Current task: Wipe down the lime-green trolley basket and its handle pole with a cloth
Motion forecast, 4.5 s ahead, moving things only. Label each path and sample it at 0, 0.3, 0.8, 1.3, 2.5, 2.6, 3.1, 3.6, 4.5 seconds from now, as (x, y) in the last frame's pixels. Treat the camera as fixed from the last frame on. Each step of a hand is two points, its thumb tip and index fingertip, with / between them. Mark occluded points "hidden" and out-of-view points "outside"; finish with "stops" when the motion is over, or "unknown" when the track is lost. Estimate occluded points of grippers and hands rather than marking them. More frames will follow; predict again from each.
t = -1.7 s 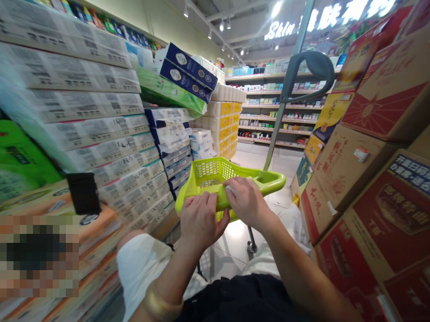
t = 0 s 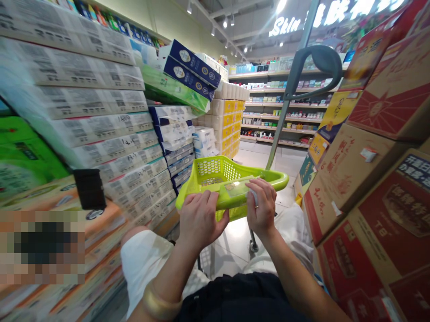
small white cloth: (253, 194) (234, 199) (227, 198) (234, 192) (242, 185) (225, 192) (225, 192) (223, 194) (230, 187)
right hand: (249, 195)/(242, 186) (235, 201)/(226, 194) (226, 194)/(220, 190) (231, 189)/(225, 185) (237, 182)/(233, 178) (224, 188)/(220, 183) (226, 191)/(220, 182) (224, 192)/(218, 186) (231, 183)/(225, 180)

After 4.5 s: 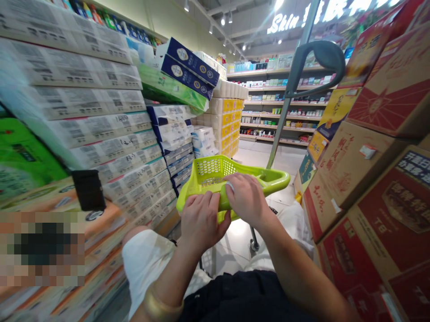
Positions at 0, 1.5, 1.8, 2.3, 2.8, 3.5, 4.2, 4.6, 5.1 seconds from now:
small white cloth: (230, 186) (257, 182) (250, 187) (247, 191) (247, 197) (255, 193) (255, 195) (258, 191) (242, 190)
left hand: (228, 210)/(220, 203) (212, 207)/(206, 201) (204, 199)/(200, 197) (234, 208)/(236, 185) (239, 204)/(234, 188) (233, 204)/(229, 188) (230, 203)/(226, 189) stops
right hand: (231, 182)/(225, 179) (254, 180)/(247, 178) (251, 184)/(245, 181) (247, 190)/(241, 186) (246, 195)/(238, 190) (255, 192)/(246, 186) (254, 196)/(248, 189) (256, 190)/(249, 185) (240, 187)/(231, 182)

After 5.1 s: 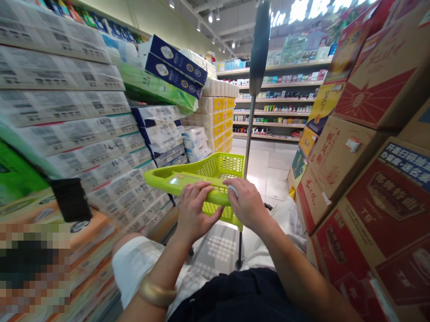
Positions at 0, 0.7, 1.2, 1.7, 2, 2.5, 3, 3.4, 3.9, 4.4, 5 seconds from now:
lime-green shopping trolley with pole: (210, 181) (210, 180) (210, 180) (207, 182) (206, 184) (204, 190) (202, 192) (203, 192) (200, 193) (188, 193) (189, 198)
small white cloth: (232, 191) (225, 200) (242, 181) (235, 162) (225, 166) (217, 170) (207, 157) (204, 146) (214, 93) (193, 81) (145, 55)
left hand: (220, 205)/(215, 191) (215, 205)/(211, 192) (222, 197)/(219, 186) (223, 201)/(223, 201) (223, 191)/(225, 173) (205, 170)/(197, 136) (190, 158)/(188, 126) (183, 137)/(181, 101) (186, 115)/(174, 75) (184, 105)/(167, 68) (164, 120)/(170, 75)
right hand: (229, 188)/(221, 183) (225, 199)/(215, 194) (243, 178)/(240, 171) (232, 161)/(234, 150) (223, 158)/(221, 148) (213, 163)/(210, 153) (204, 137)/(199, 139) (203, 128)/(192, 130) (209, 97)/(215, 81) unknown

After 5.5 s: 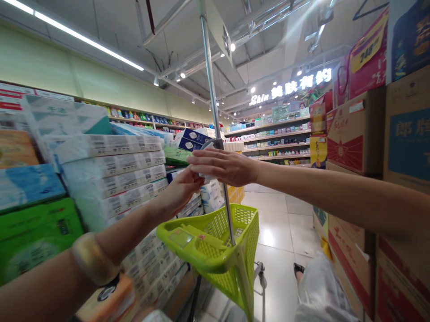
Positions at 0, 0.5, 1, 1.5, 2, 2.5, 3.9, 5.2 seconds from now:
lime-green shopping trolley with pole: (220, 248) (221, 244) (224, 242) (223, 240) (226, 243) (228, 246) (237, 255) (234, 247)
small white cloth: (204, 175) (220, 182) (218, 176) (217, 172) (208, 188) (209, 221) (216, 259) (224, 257)
left hand: (205, 189)/(211, 167) (217, 169)/(214, 160) (212, 170)/(211, 159) (190, 171)/(193, 166) (178, 173)/(185, 170) (170, 175)/(175, 163) (213, 255)/(205, 234) (209, 249)/(206, 238)
right hand: (212, 175)/(191, 176) (224, 184)/(207, 179) unknown

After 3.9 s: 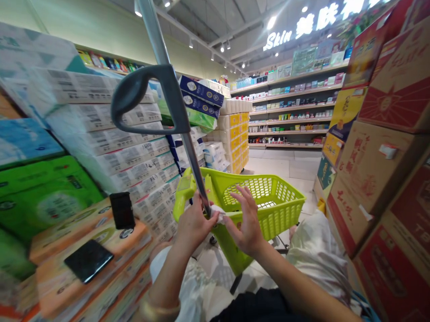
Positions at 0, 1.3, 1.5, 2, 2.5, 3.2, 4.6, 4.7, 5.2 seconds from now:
lime-green shopping trolley with pole: (241, 211) (237, 205) stops
small white cloth: (219, 215) (227, 212) (221, 211) (230, 208) (229, 211) (221, 215) (231, 202) (225, 199) (227, 213)
right hand: (226, 217)/(230, 195) (225, 218)/(217, 200) (224, 214)/(216, 198) (230, 210)/(225, 201) (227, 211)/(221, 203) (221, 211)/(218, 206) (231, 203)/(230, 208) (225, 204)/(223, 206) (228, 216)/(223, 206)

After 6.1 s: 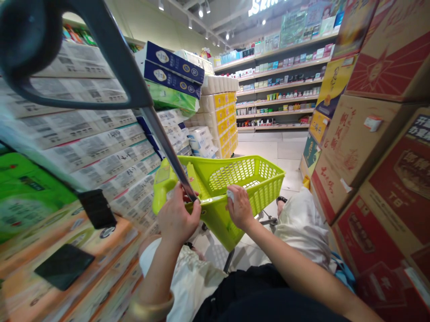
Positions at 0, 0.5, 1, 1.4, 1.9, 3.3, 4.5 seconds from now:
small white cloth: (230, 194) (246, 197) (231, 210) (227, 214) (229, 222) (244, 200) (225, 213)
left hand: (196, 200)/(189, 186) (195, 200)/(187, 184) (194, 200)/(188, 188) (193, 200)/(185, 182) (217, 207)/(222, 191) (212, 209)/(218, 196) (212, 211)/(218, 196)
right hand: (228, 199)/(225, 188) (243, 201)/(243, 194) (236, 212)/(229, 208) (230, 217)/(223, 210) (228, 220)/(222, 220) (241, 204)/(237, 199) (230, 213)/(223, 207)

